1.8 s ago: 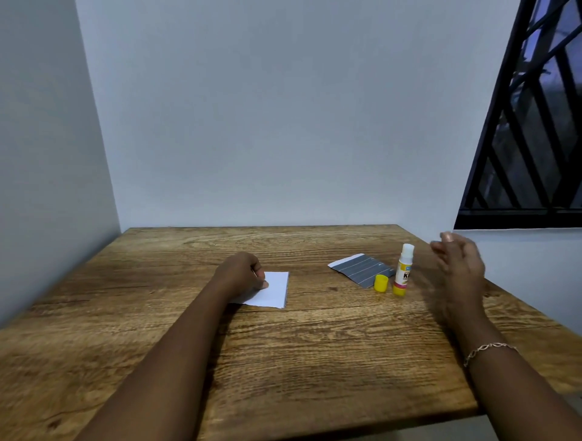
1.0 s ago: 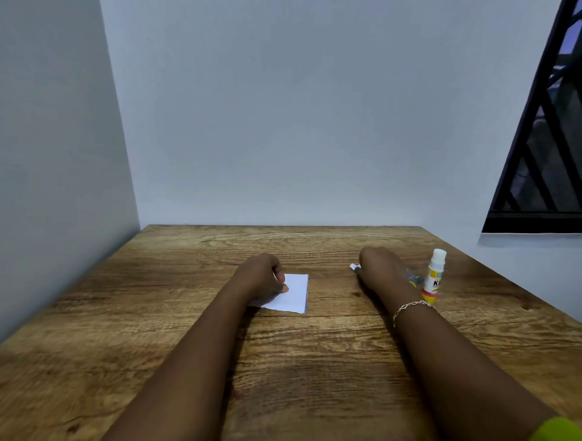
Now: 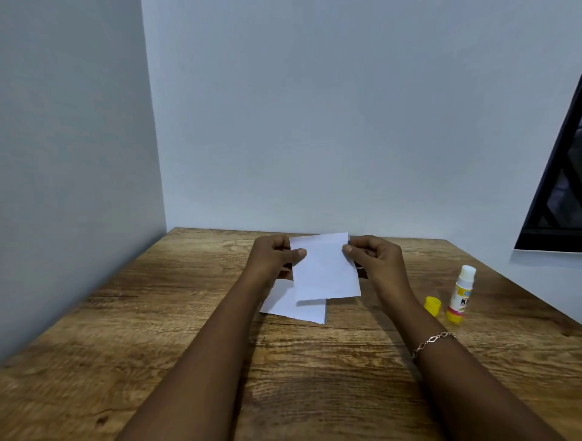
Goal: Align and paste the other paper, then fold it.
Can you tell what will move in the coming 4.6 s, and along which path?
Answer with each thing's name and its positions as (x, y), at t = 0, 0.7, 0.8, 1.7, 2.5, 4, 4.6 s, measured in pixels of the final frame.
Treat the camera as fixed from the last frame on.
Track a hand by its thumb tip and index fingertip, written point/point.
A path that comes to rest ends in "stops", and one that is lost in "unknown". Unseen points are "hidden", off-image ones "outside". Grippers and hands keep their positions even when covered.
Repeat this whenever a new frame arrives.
white paper square: (293, 304) (293, 304) (293, 304) (284, 278) hidden hidden (283, 274)
white paper with grey striped back: (324, 266) (337, 261) (335, 261) (320, 274) (317, 266) stops
left hand: (305, 253)/(285, 256) (283, 269)/(275, 263) (292, 289)/(285, 267) (285, 259)/(291, 251) (292, 254)/(298, 246) (298, 247)/(307, 238) (299, 245)/(306, 238)
right hand: (345, 247)/(342, 244) (362, 254)/(360, 250) (361, 254)/(359, 250) (340, 263)/(340, 250) (342, 253)/(345, 238) (344, 253)/(344, 242) (343, 253)/(344, 249)

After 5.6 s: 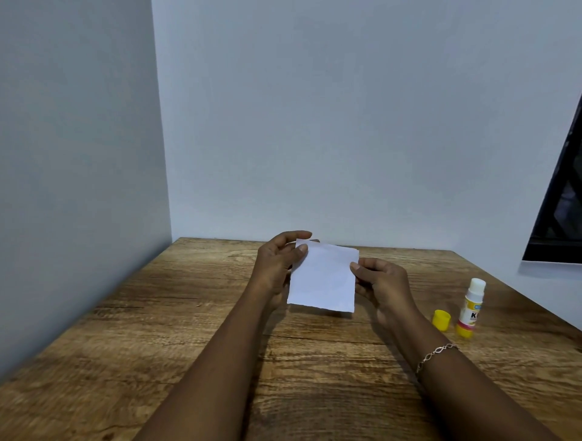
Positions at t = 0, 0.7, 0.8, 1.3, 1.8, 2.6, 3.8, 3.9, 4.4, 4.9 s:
white paper with grey striped back: (323, 276) (321, 276) (321, 275) (318, 273) (319, 269) (333, 267) (323, 266) (322, 265) (328, 261) (338, 273)
left hand: (309, 247)/(313, 235) (308, 246)/(311, 242) (307, 245)/(308, 244) (317, 244)/(320, 241) (307, 238)/(308, 235) (328, 235)/(326, 230) (314, 233)/(318, 236) (311, 232)/(314, 236) (305, 228)/(306, 232) (341, 246)/(337, 253)
right hand: (350, 266)/(348, 264) (351, 254)/(350, 254) (353, 252)/(350, 250) (325, 245)/(321, 246) (336, 250)/(336, 252) (350, 247)/(347, 251) (344, 259)/(343, 261) (346, 260)/(345, 260) (357, 250)/(362, 254) (343, 257)/(338, 258)

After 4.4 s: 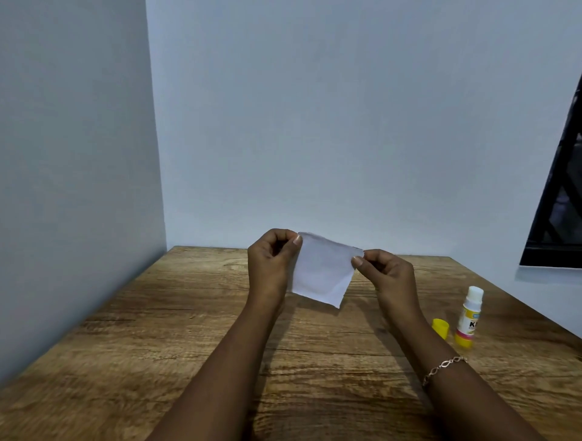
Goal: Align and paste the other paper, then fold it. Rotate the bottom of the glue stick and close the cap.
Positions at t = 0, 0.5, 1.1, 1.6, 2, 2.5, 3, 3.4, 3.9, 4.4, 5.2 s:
white paper with grey striped back: (323, 270) (333, 283) (323, 280) (322, 279) (336, 289) (329, 284) (323, 277) (316, 288) (311, 311) (310, 309) (317, 315)
left hand: (299, 237)/(300, 241) (336, 255)/(332, 262) (314, 243)/(317, 249) (298, 241)/(301, 246) (338, 261)/(332, 262) (322, 250)/(323, 257) (296, 242)/(299, 248) (304, 278)/(287, 256) (300, 300)/(296, 290) (315, 317)/(297, 294) (330, 292)/(316, 263)
right hand: (353, 259)/(358, 263) (338, 267)/(333, 268) (339, 270)/(339, 273) (350, 264)/(348, 260) (339, 266)/(339, 269) (337, 275)/(339, 275) (345, 265)/(347, 277) (327, 276)/(327, 283) (313, 303)/(319, 279) (311, 317)/(318, 298) (460, 336)/(464, 303)

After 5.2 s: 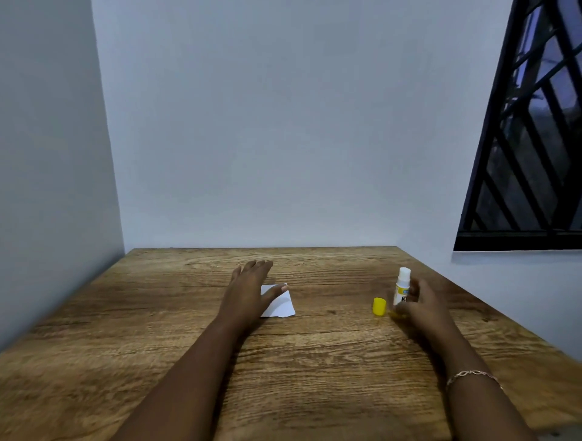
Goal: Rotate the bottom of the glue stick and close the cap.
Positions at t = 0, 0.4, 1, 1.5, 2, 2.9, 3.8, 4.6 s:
glue stick: (401, 291) (400, 273) (287, 266) (286, 258) (287, 262) (287, 264) (286, 270) (283, 268)
left hand: (285, 280)/(273, 255) (288, 275)/(280, 256) (291, 269)/(297, 264) (290, 264)/(296, 258) (292, 266)/(298, 259) (293, 269)/(299, 261) (293, 273)/(292, 266) (290, 269)/(294, 263)
right hand: (395, 310)/(399, 282) (388, 275)/(390, 275) (282, 288)/(276, 273) (278, 287)/(276, 269) (281, 290)/(276, 273) (283, 296)/(278, 278) (282, 298)/(274, 284) (280, 289)/(271, 279)

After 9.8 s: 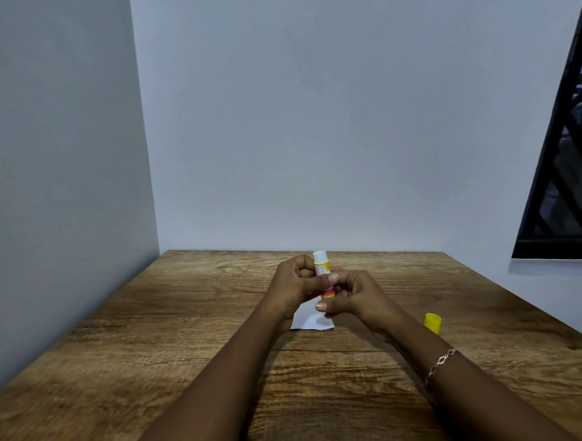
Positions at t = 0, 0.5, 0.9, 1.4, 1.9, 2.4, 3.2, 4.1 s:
yellow glue cap: (432, 323) (432, 323) (432, 323) (397, 289) (353, 273) (349, 275) (344, 279) (344, 281)
left hand: (336, 280)/(328, 272) (340, 273)/(318, 269) (344, 283)/(327, 274) (338, 286)/(328, 277) (339, 295)/(335, 285) (338, 288)/(338, 279) (334, 284)/(331, 283) (338, 285)/(339, 278)
right hand: (316, 309)/(310, 292) (316, 312)/(309, 281) (457, 319)/(422, 306) (397, 299)/(384, 289) (349, 281)/(343, 268) (346, 279)/(337, 269) (337, 275)/(350, 283) (335, 266)/(354, 290)

